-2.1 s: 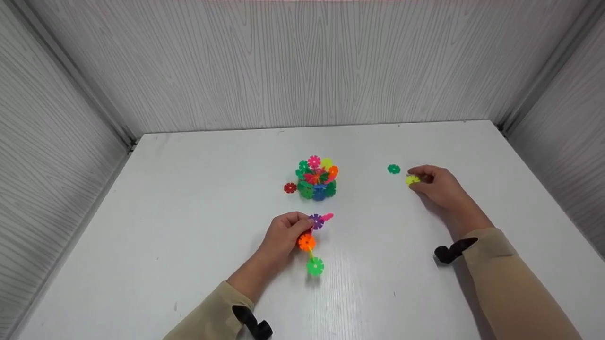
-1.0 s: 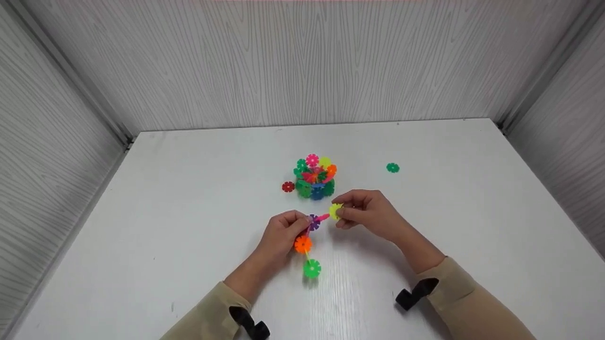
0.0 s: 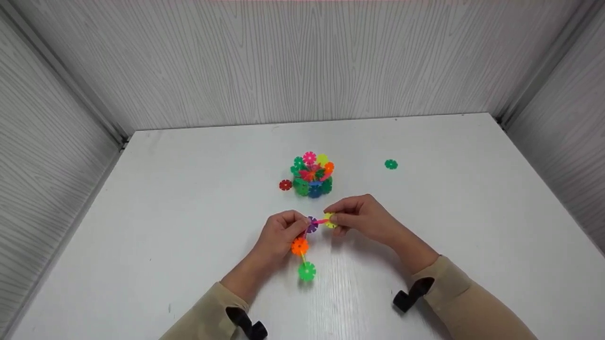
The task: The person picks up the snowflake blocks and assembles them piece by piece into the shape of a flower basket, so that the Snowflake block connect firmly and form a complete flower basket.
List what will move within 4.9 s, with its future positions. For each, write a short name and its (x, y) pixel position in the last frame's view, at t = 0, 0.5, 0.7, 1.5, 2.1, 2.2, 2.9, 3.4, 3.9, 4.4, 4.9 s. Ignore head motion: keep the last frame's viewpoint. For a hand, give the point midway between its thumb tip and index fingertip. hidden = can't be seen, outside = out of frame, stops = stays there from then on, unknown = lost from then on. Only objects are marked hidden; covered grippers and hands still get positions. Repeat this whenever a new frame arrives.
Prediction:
multicolored snowflake block chain: (301, 245) (311, 260) stops
yellow snowflake block: (330, 220) (323, 222) (324, 223) (323, 222) (322, 221) (322, 221) (318, 216) (318, 216) (317, 216) (318, 219) (318, 221)
dark green snowflake block: (390, 164) (390, 164) (390, 164) (390, 164) (389, 176) (386, 180) (335, 211) (332, 212) (331, 213) (329, 216) (329, 218)
right hand: (324, 211) (321, 212) (331, 201) (390, 157) (381, 171) (379, 176) (330, 206) (329, 209) (328, 209) (326, 212) (324, 214)

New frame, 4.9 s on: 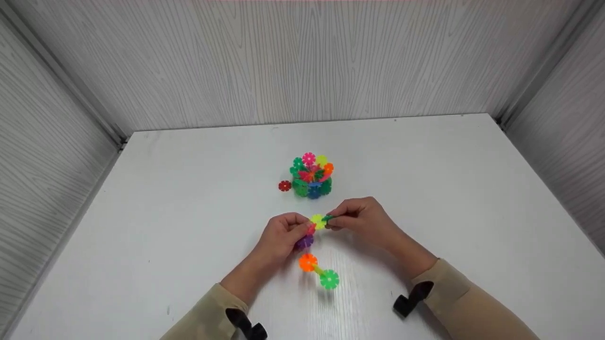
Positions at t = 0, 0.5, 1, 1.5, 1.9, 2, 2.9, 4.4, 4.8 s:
multicolored snowflake block chain: (308, 261) (288, 243) (233, 229) (224, 229) (224, 230) (226, 230) (259, 243) (290, 253) (294, 217)
yellow snowflake block: (318, 222) (297, 204) (240, 192) (231, 194) (232, 195) (233, 195) (270, 206) (306, 216) (322, 187)
dark green snowflake block: (328, 219) (309, 200) (252, 187) (242, 189) (244, 190) (244, 191) (282, 204) (317, 216) (331, 192)
red snowflake block: (285, 186) (285, 186) (283, 187) (282, 190) (279, 211) (280, 213) (303, 214) (328, 221) (339, 199)
left hand: (309, 220) (287, 205) (231, 193) (221, 195) (222, 195) (224, 195) (261, 204) (297, 213) (291, 196)
right hand: (324, 215) (314, 208) (282, 198) (275, 195) (277, 209) (278, 210) (297, 207) (321, 211) (335, 188)

